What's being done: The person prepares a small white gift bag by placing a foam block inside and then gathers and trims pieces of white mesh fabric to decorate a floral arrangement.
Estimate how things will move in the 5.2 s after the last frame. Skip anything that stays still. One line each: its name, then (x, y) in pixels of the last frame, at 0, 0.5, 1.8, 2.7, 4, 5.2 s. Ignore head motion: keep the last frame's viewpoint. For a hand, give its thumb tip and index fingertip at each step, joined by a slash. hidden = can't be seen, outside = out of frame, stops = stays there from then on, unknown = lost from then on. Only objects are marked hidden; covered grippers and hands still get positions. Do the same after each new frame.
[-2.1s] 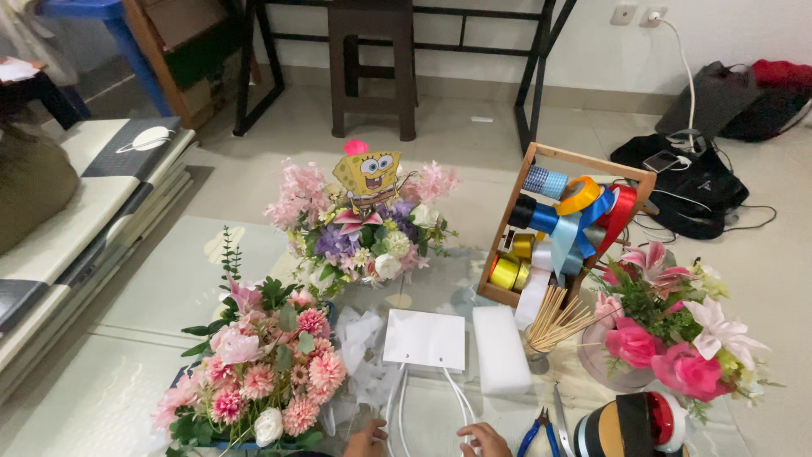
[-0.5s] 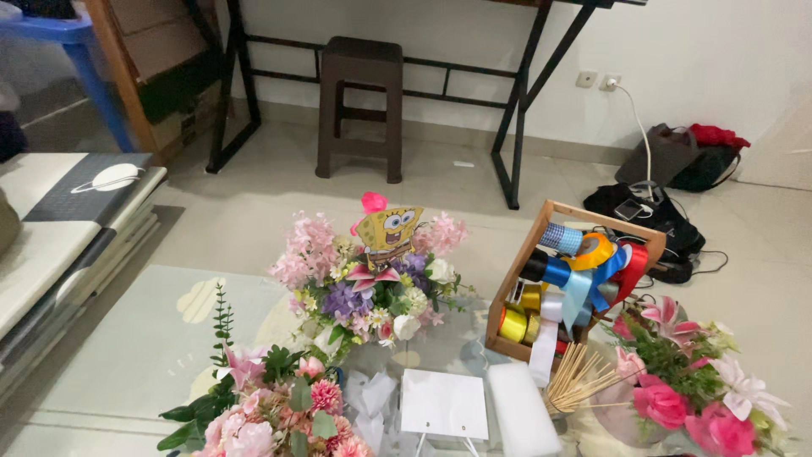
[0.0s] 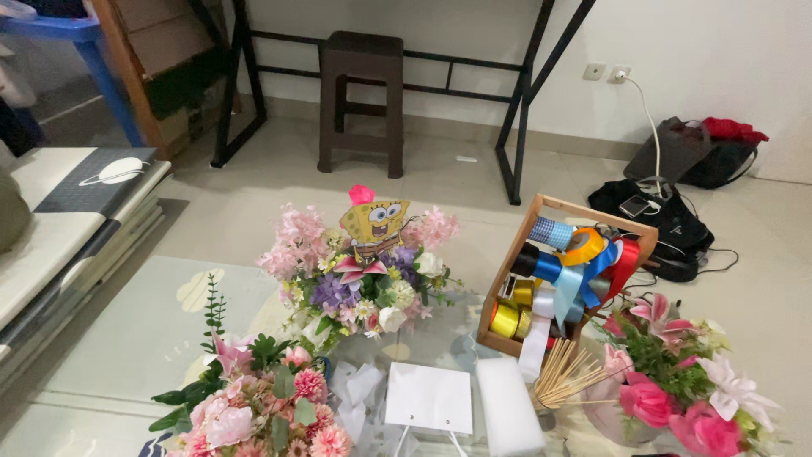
white paper gift bag: (429, 397) (416, 397) (450, 431) (451, 437) (435, 437) (445, 441)

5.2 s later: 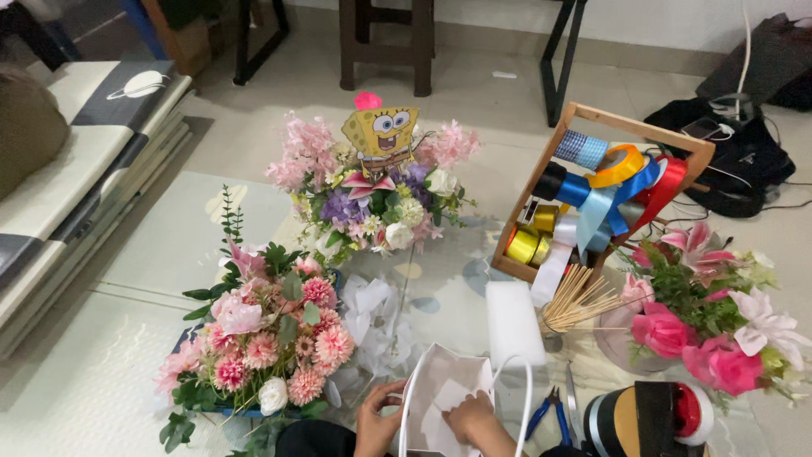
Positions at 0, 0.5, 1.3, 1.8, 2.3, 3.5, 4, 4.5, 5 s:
left hand: (410, 405)/(409, 386) (417, 411)/(414, 393) (422, 417)/(415, 388) (409, 406)/(404, 379) (385, 390)/(400, 379) (408, 383)/(409, 366) (408, 385)/(413, 373) stops
right hand: (458, 436)/(445, 420) (481, 410)/(466, 406) (490, 434)/(484, 406) (480, 437)/(483, 408) (504, 398)/(494, 386) (501, 387)/(507, 364) unknown

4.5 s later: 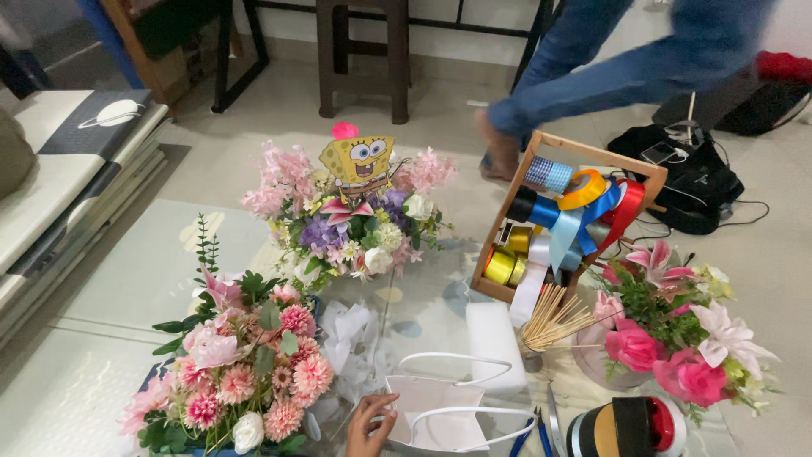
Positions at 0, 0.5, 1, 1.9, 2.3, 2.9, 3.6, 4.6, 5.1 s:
white foam block: (495, 345) (495, 345) (495, 343) (519, 362) (559, 404) (545, 428) (521, 430) (464, 412) (443, 419)

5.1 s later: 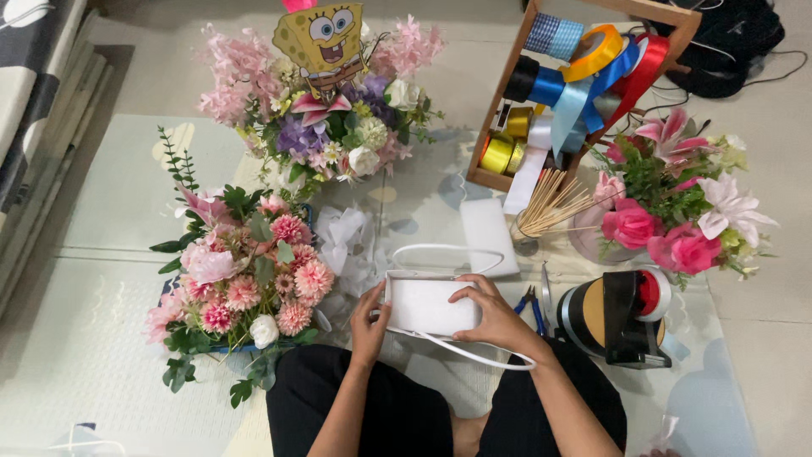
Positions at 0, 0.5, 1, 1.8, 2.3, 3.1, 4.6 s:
white foam block: (488, 236) (488, 236) (488, 236) (488, 236) (488, 236) (485, 237) (465, 308)
right hand: (455, 342)/(451, 303) (455, 328)/(456, 304) (460, 318)/(448, 301) (462, 312)/(453, 307) (456, 298)/(452, 297) (474, 277)/(507, 257) (508, 305)/(507, 282)

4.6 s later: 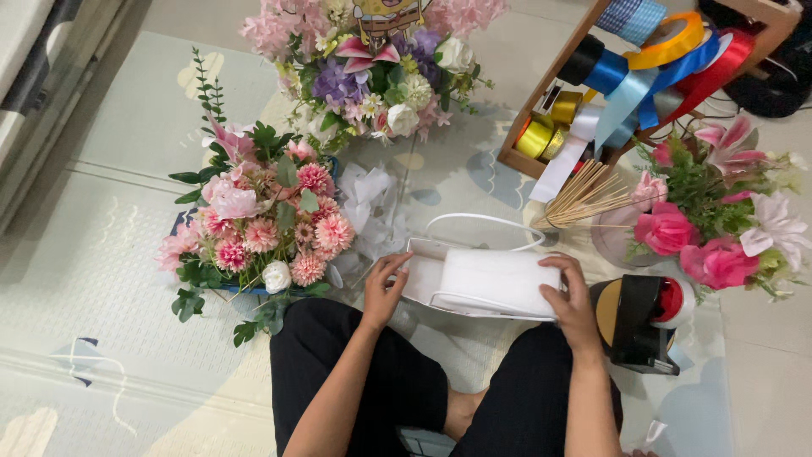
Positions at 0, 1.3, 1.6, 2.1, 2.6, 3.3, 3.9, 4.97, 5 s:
white paper gift bag: (444, 279) (453, 277) (451, 273) (446, 266) (443, 264) (444, 263) (450, 264) (459, 261) (459, 262)
white foam block: (500, 282) (456, 278) (453, 273) (446, 266) (441, 264) (439, 266) (457, 264) stops
left hand: (406, 269)/(411, 252) (403, 267)/(408, 249) (401, 266)/(407, 248) (395, 264)/(399, 246) (393, 260)/(399, 243) (398, 257)/(403, 242) (396, 258)/(396, 243) (398, 263)/(406, 250) (395, 263)/(402, 250)
right hand: (541, 287)/(542, 264) (487, 291)/(495, 264) (482, 283)/(491, 257) (473, 269)/(479, 246) (461, 284)/(474, 246) (463, 292)/(472, 255) (492, 264)/(504, 255) (505, 261)/(510, 254) (506, 261)/(511, 254)

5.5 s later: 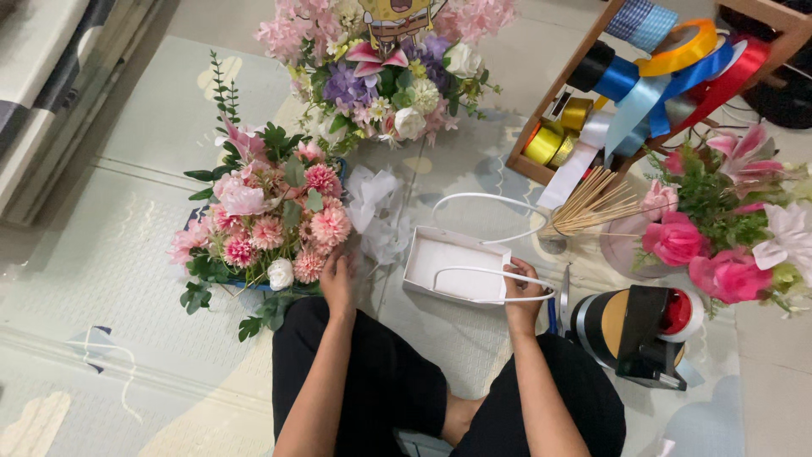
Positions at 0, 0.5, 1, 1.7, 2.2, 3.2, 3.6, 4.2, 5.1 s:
white mesh fabric piece: hidden (365, 221) (368, 212) (388, 239) (394, 246) (376, 248) (391, 253) (404, 255) (391, 253)
left hand: (343, 257)/(339, 246) (349, 251)/(343, 237) (369, 243)/(369, 235) (375, 247)/(375, 237) (388, 257)/(393, 252) (396, 250)/(391, 260) (407, 259)/(401, 257) (401, 264)/(405, 260) (396, 271)/(399, 272)
right hand: (506, 267)/(513, 259) (505, 266)/(512, 258) (505, 266)/(513, 258) (525, 271)/(529, 264) (451, 314)/(446, 301) (408, 287)/(401, 277) (406, 275)/(405, 274) stops

